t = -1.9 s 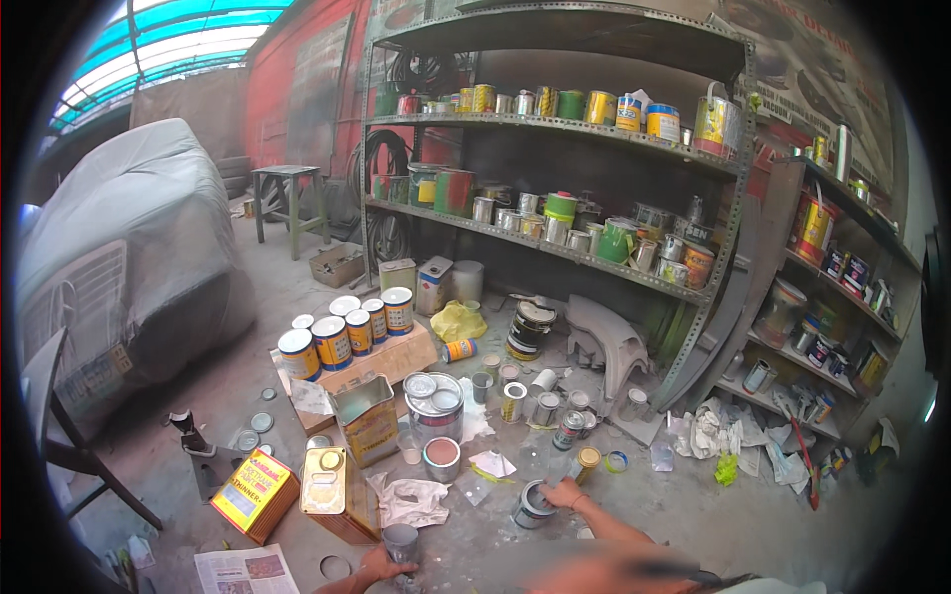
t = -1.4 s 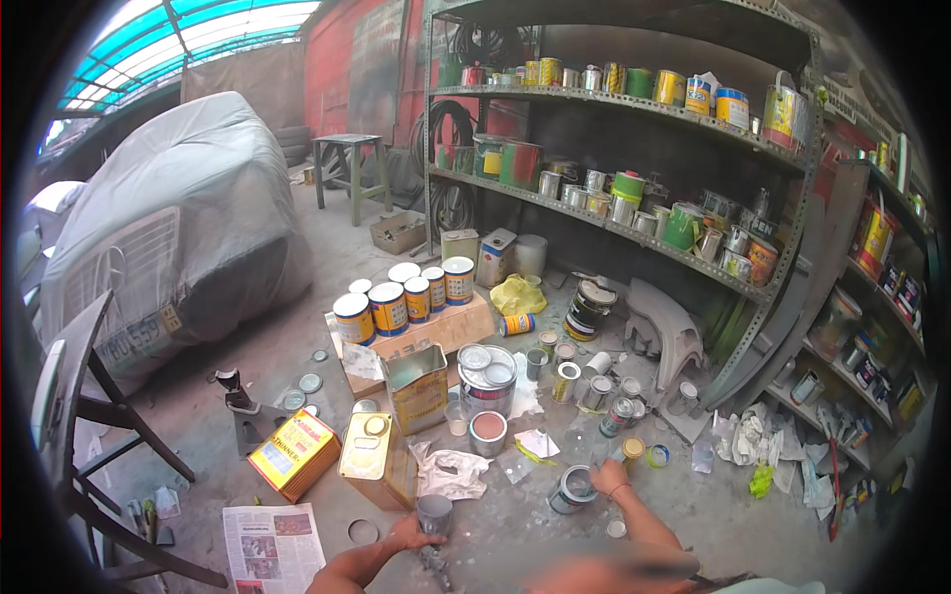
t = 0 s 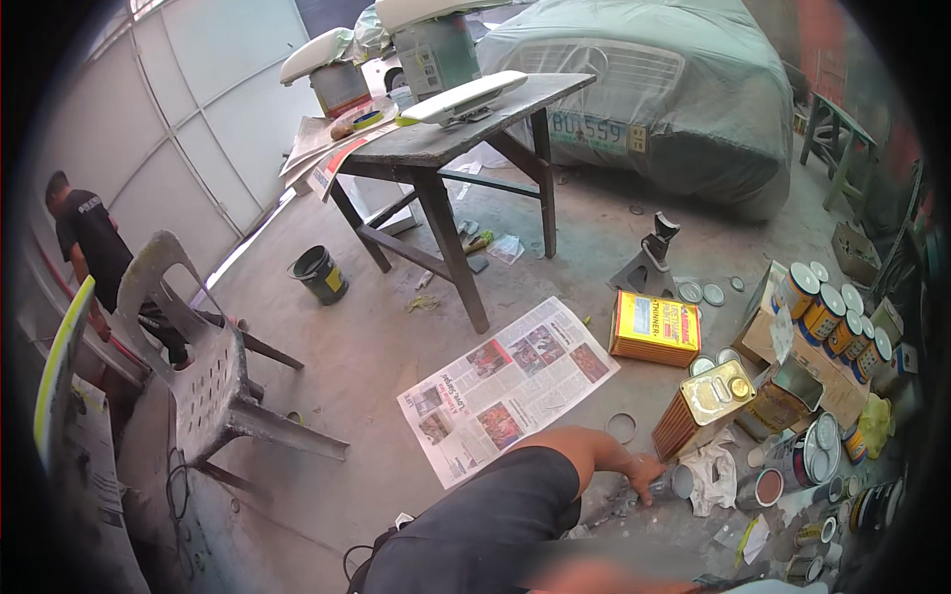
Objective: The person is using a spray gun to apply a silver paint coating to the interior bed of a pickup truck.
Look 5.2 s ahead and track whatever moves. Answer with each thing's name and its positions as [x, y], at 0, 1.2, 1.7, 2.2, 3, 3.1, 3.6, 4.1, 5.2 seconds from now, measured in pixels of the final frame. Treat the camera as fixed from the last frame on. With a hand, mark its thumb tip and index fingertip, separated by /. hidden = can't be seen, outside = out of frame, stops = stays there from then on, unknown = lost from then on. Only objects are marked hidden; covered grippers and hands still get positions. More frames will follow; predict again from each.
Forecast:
metal paint stirring stick: hidden hidden hidden outside outside outside outside outside [744, 586]
spray gun with gray cup: [666, 486] [660, 487] [658, 485] [664, 490] [647, 476] [650, 478] [649, 472] [649, 468] [643, 444]
left hand: [644, 507]/[662, 474] [634, 503]/[633, 488] [633, 495]/[628, 486] [642, 504]/[633, 489] [630, 491]/[629, 471] [630, 492]/[629, 472] [629, 482]/[624, 464] [632, 478]/[624, 465] [615, 462]/[623, 456]
right hand: outside outside outside outside outside outside outside [736, 590]/outside [744, 574]/[742, 576]

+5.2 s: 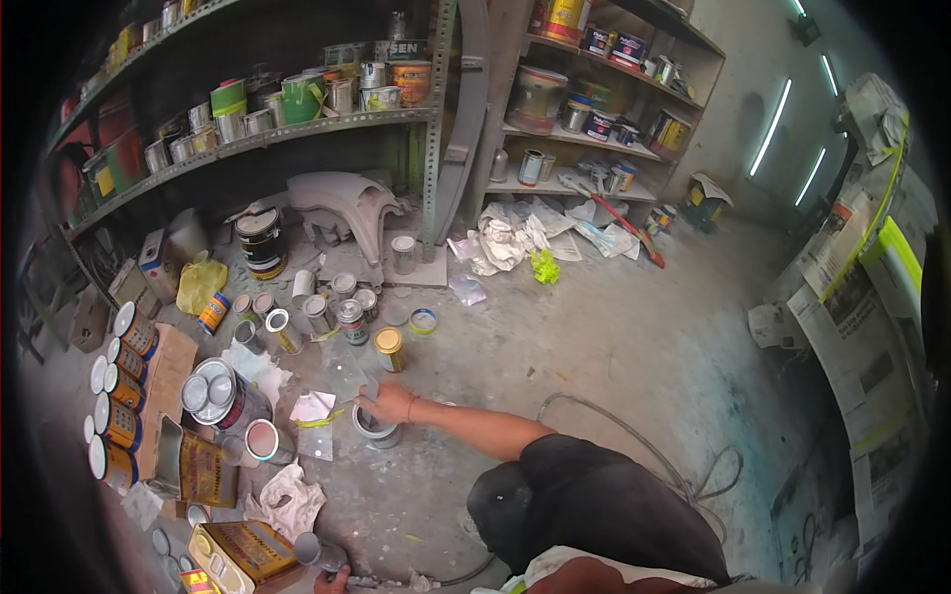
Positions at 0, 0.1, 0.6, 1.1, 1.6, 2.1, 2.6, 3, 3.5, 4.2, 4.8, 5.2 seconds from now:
metal paint stirring stick: [370, 389] [411, 370] [387, 372] [393, 377] [394, 374] [390, 379] [394, 371] [389, 379] [393, 377] [396, 375] [398, 374] [409, 365]
spray gun with gray cup: [324, 555] [345, 528] [333, 545] [334, 542] [335, 541] [335, 539] [333, 538] [333, 538] [335, 537] [334, 536] [335, 532] [341, 530]
left hand: [356, 570]/[346, 563] [364, 544]/[360, 541] [352, 561]/[349, 565] [353, 558]/[346, 555] [356, 559]/[353, 565] [355, 557]/[355, 563] [355, 556]/[352, 560] [357, 557]/[356, 560] [357, 559]/[356, 560] [356, 554]/[355, 557] [356, 555]/[357, 558] [359, 551]/[357, 550]
right hand: [359, 402]/[364, 399] [403, 382]/[406, 380] [380, 392]/[389, 391] [381, 389]/[387, 389] [382, 389]/[393, 386] [381, 391]/[384, 389] [384, 387]/[390, 386] [380, 390]/[390, 391] [385, 388]/[393, 387] [387, 387]/[396, 387] [386, 389]/[396, 387] [395, 380]/[403, 380]

